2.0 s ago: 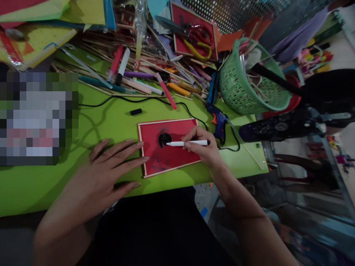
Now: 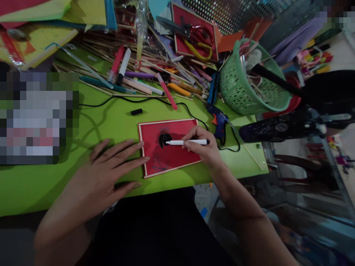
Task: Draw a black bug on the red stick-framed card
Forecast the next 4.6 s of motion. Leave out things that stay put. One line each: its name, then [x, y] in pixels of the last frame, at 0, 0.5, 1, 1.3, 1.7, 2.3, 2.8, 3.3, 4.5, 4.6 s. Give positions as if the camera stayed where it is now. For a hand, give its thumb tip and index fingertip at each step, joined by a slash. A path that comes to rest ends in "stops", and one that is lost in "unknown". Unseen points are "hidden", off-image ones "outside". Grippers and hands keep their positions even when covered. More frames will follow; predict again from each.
white marker pen: [186, 143] [187, 142] [188, 142] [188, 143] [189, 143] [188, 143] [200, 136] [214, 130] [208, 133] [206, 132]
black marker cap: [136, 112] [136, 112] [136, 112] [136, 112] [136, 112] [136, 112] [136, 112] [136, 112] [147, 111] [148, 111]
left hand: [140, 178]/[147, 159] [140, 176]/[146, 160] [140, 179]/[147, 160] [141, 178]/[147, 160] [139, 177]/[146, 160] [137, 177]/[147, 160] [134, 175]/[146, 159] [134, 163]/[143, 151] [149, 116]/[152, 115] [150, 118]/[153, 118]
right hand: [180, 143]/[184, 142] [182, 142]/[184, 141] [182, 142]/[184, 141] [182, 144]/[186, 142] [183, 144]/[186, 143] [182, 144]/[185, 143] [198, 134]/[200, 134] [213, 128]/[212, 128] [207, 132]/[202, 127] [205, 132]/[201, 127]

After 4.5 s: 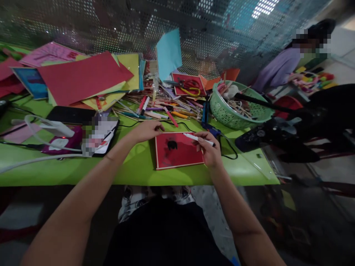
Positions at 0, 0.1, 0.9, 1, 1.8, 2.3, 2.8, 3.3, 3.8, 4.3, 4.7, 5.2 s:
white marker pen: [199, 139] [197, 138] [194, 138] [195, 138] [187, 132] [186, 134] [187, 133] [185, 137] [181, 140] stops
left hand: [159, 132]/[161, 132] [160, 133]/[162, 134] [159, 134]/[159, 136] [158, 135]/[158, 137] [156, 136]/[156, 136] [151, 137]/[147, 138] [153, 137]/[145, 137] [153, 149]/[150, 150] [147, 154]/[157, 151] stops
right hand: [196, 137]/[195, 136] [195, 138]/[194, 136] [194, 137]/[193, 137] [194, 137]/[193, 137] [185, 132]/[184, 131] [182, 133]/[182, 133] [184, 132]/[183, 132] [180, 137]/[181, 136] [176, 141]/[179, 142] stops

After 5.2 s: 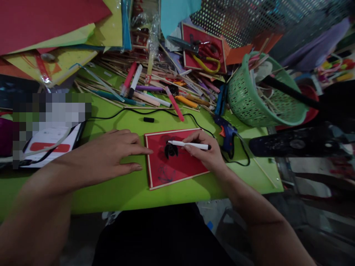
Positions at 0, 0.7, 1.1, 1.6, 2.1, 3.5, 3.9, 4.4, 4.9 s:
right hand: [182, 146]/[184, 145] [182, 146]/[184, 144] [182, 146]/[184, 145] [183, 145]/[185, 143] [184, 144]/[186, 143] [189, 144]/[192, 143] [189, 145]/[192, 144] [188, 145]/[191, 144] [184, 146]/[187, 145]

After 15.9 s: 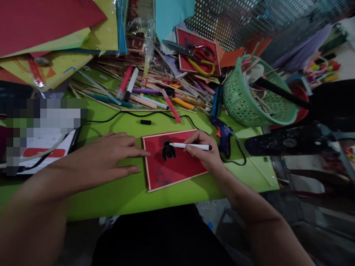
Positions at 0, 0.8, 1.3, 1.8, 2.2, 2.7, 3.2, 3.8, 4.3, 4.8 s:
white marker pen: [190, 146] [189, 147] [195, 141] [196, 139] [198, 138] [197, 139] [191, 141] [194, 137] [194, 139] [189, 142]
left hand: [138, 166]/[150, 156] [139, 165]/[150, 155] [139, 165]/[148, 156] [140, 139]/[140, 134] [135, 135]/[133, 135] [146, 137]/[142, 133] [133, 139]/[144, 134] [132, 141]/[142, 139] stops
right hand: [183, 147]/[186, 146] [181, 148]/[184, 147] [190, 140]/[194, 140] [192, 139]/[195, 138] [194, 138]/[196, 137] [194, 138]/[196, 137] [185, 141]/[189, 140] [189, 137]/[192, 137] [189, 138]/[192, 138] [182, 143]/[186, 141]

